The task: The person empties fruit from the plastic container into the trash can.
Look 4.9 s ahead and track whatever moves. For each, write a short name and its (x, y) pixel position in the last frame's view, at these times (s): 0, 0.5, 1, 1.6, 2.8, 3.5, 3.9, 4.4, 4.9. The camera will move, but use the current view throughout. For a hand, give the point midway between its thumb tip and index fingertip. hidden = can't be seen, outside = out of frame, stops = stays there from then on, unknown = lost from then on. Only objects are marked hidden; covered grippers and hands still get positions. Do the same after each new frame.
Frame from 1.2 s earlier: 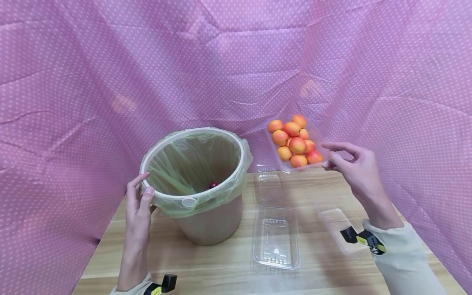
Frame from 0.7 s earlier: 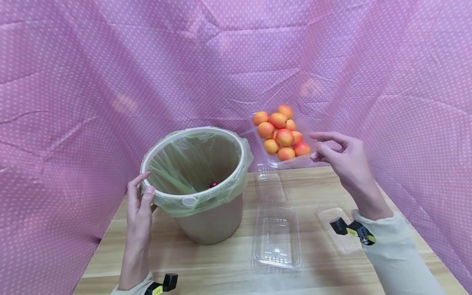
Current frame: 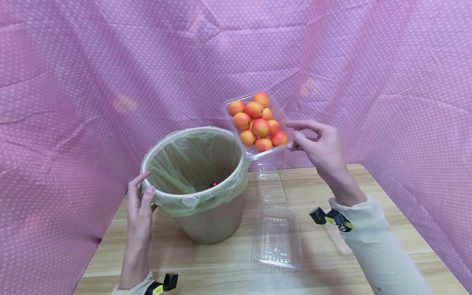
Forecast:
clear plastic fruit container: (257, 126) (245, 124) (237, 125) (230, 126) (218, 127) (216, 127) (214, 128) (214, 127) (222, 119)
pile of small orange-red fruits: (257, 123) (244, 120) (236, 120) (229, 123) (222, 133) (221, 131) (217, 141) (200, 182) (200, 182)
right hand: (286, 131) (272, 127) (262, 129) (254, 130) (241, 132) (237, 133) (235, 133) (235, 134) (246, 127)

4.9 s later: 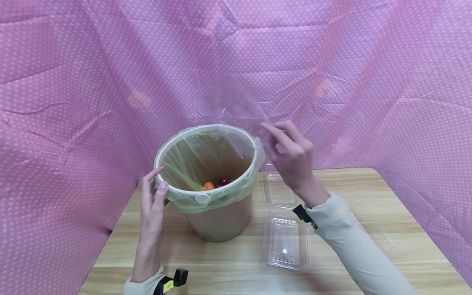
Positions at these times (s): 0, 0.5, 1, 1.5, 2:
clear plastic fruit container: (240, 120) (287, 128) (318, 141) (322, 164) (322, 178)
right hand: (264, 130) (316, 134) (345, 156) (344, 170) (339, 181)

